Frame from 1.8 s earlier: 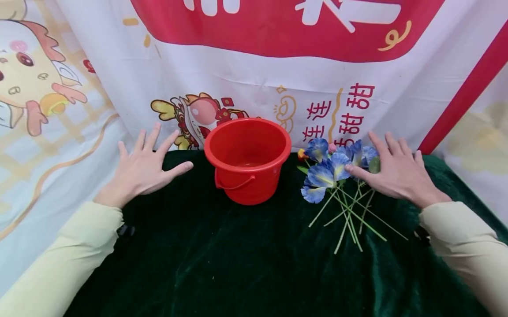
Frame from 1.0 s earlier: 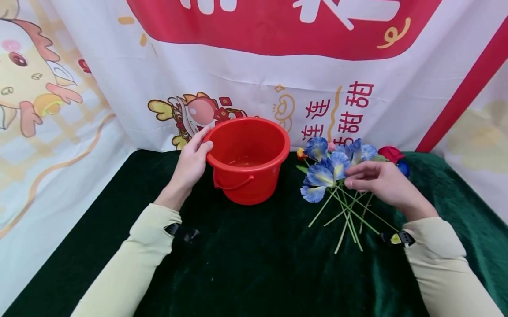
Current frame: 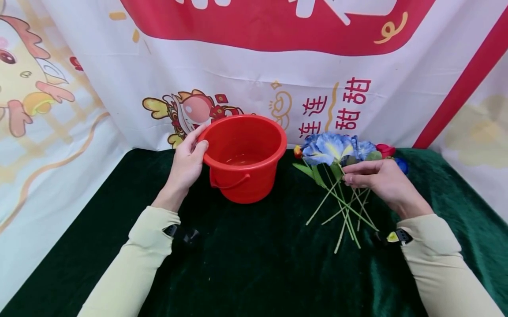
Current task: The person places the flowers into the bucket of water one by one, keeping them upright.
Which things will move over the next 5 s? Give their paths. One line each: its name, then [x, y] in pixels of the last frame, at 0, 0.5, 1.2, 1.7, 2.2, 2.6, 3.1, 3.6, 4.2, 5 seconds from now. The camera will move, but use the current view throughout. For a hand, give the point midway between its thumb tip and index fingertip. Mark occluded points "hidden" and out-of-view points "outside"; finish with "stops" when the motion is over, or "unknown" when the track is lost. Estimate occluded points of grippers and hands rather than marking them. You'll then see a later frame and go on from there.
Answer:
blue iris flower: [337, 162] [344, 150] [349, 147] [342, 146] [330, 117] [303, 101] [241, 115] [244, 127] stops
right hand: [339, 173] [341, 162] [344, 155] [337, 153] [318, 121] [286, 106] [240, 124] [245, 127] [315, 131] [343, 147]

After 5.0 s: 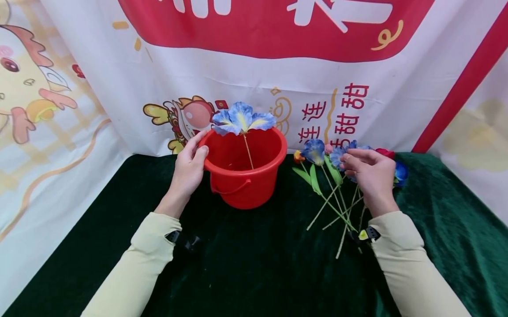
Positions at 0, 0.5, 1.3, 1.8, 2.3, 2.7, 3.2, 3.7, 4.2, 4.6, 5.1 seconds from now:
blue iris flower: [341, 163] [341, 163] [344, 171] [342, 162] [333, 145] [320, 114] [288, 96] [257, 105] [250, 122] [254, 124] [254, 124]
right hand: [342, 151] [341, 163] [331, 181] [333, 167] [324, 149] [312, 118] [277, 105] [256, 127] [252, 133] [279, 125] [314, 143]

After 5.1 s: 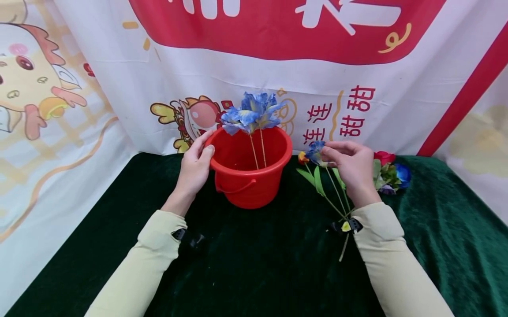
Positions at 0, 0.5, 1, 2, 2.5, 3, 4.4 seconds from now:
yellow-orange tulip: [320, 189] [320, 189] [320, 189] [314, 191] [312, 175] [312, 131] [272, 133]
right hand: [319, 145] [328, 159] [326, 166] [309, 189] [308, 168] [311, 125] [271, 130]

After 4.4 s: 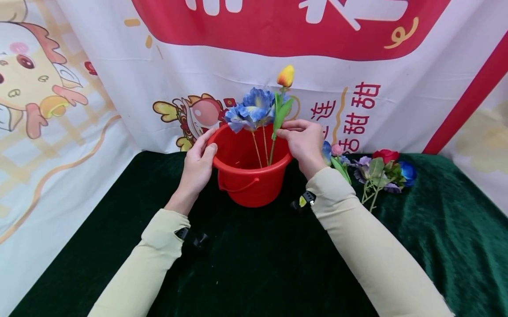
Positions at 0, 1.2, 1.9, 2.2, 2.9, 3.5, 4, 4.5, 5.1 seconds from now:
blue iris flower: [328, 157] [328, 157] [328, 157] [333, 167] [328, 162] [330, 147] [336, 136] [346, 105] [296, 116]
right hand: [275, 128] [337, 145] [328, 166] [328, 172] [326, 173] [324, 158] [330, 141] [329, 111] [283, 125]

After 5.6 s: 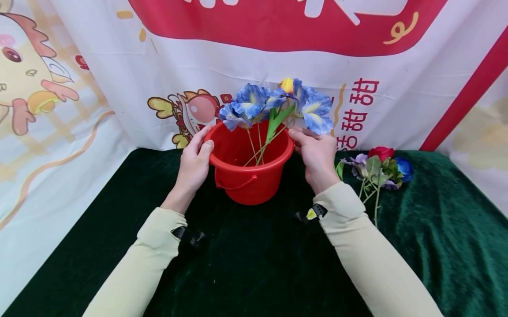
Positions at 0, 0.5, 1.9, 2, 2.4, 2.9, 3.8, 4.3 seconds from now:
pink tulip: [340, 172] [340, 172] [340, 172] [340, 172] [340, 172] [348, 185] [343, 173] [348, 159]
right hand: [288, 128] [325, 139] [341, 158] [340, 161] [338, 169] [333, 174] [332, 164] [342, 148]

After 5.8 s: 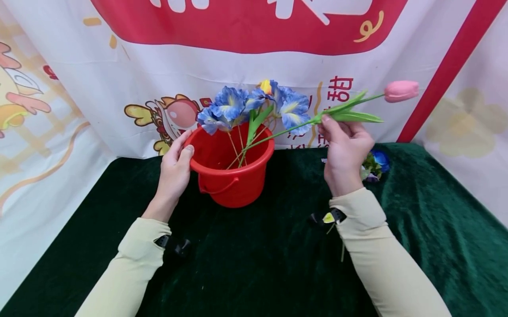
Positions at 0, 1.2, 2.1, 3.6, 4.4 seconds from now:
pink tulip: [319, 119] [262, 140] stops
red rose: [356, 151] [356, 151] hidden [357, 162] [355, 142]
right hand: [323, 110] [289, 140] [344, 143] [357, 161] [354, 129]

